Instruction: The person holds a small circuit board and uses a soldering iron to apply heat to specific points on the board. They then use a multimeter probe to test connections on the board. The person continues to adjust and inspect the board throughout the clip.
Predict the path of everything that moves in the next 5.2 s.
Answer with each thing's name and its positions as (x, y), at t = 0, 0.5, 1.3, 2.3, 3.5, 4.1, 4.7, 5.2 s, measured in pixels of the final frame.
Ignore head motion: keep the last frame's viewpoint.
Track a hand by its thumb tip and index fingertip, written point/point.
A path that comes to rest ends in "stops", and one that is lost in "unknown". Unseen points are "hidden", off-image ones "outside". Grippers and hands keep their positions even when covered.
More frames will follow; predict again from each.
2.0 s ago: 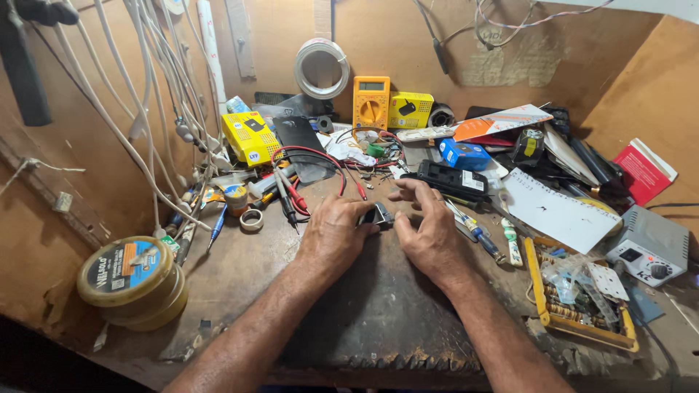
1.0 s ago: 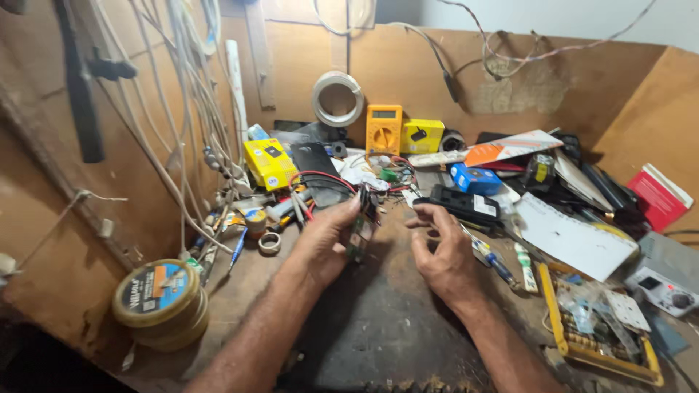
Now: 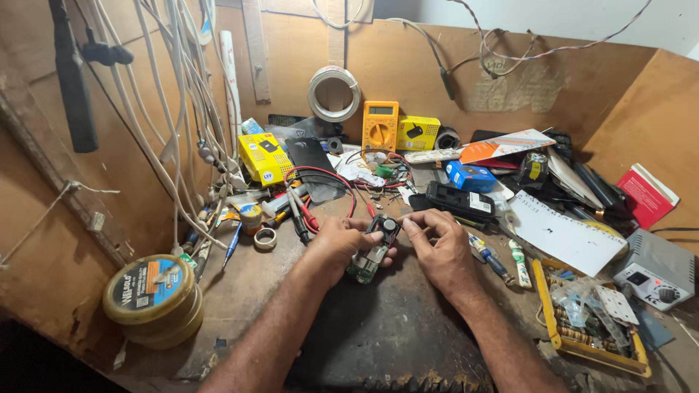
thin metal tweezers: hidden hidden hidden (413, 235) (404, 243) stops
left hand: (380, 235)/(387, 232) (379, 232)/(384, 232) (382, 234)/(385, 235) (377, 244)/(384, 240) (378, 248)/(383, 246) (376, 248)/(383, 247) (377, 247)/(383, 248) (375, 245)/(379, 242)
right hand: (407, 224)/(405, 222) (414, 219)/(412, 218) (460, 237)/(466, 231) (416, 238)/(415, 232) (401, 247)/(410, 240) (400, 248)/(406, 244) stops

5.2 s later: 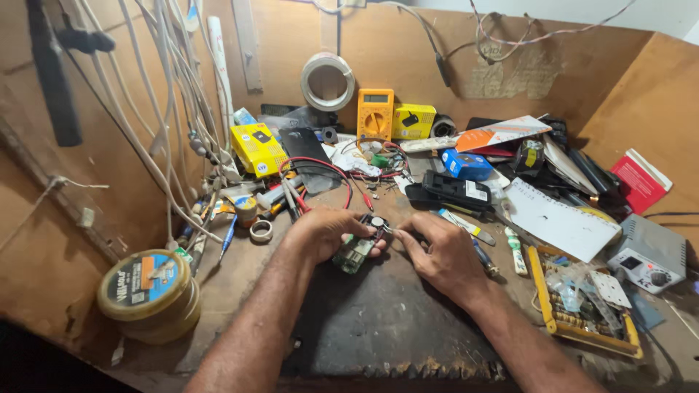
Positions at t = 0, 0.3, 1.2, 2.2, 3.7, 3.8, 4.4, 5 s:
thin metal tweezers: (399, 233) (400, 232) (410, 214) (409, 215) (386, 222) (401, 212) (390, 216) (390, 215)
left hand: (372, 231)/(377, 228) (372, 232)/(378, 229) (374, 226)/(383, 214) (377, 229)/(383, 218) (369, 218)/(366, 221) stops
right hand: (399, 235)/(406, 232) (399, 235)/(406, 233) (414, 215)/(418, 218) (410, 216)/(413, 226) (382, 225)/(393, 225) (395, 214)/(404, 217) (379, 225)/(385, 225) (378, 224)/(383, 231)

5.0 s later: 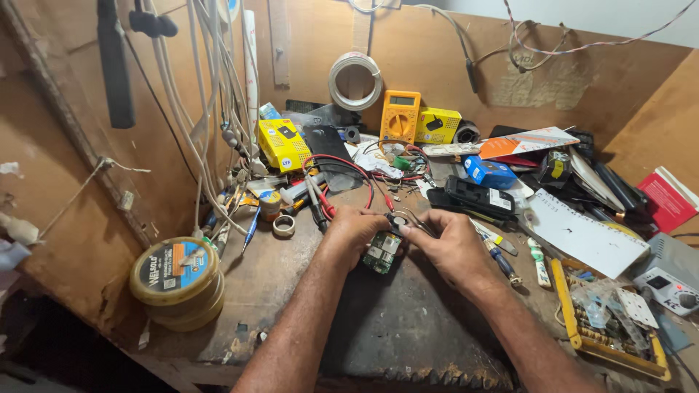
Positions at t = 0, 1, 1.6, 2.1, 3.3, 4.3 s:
thin metal tweezers: (416, 221) (440, 209) (416, 229) (413, 231) stops
right hand: (404, 229)/(408, 236) (439, 214)/(432, 219) (415, 229)/(422, 229) (408, 233)/(421, 233) stops

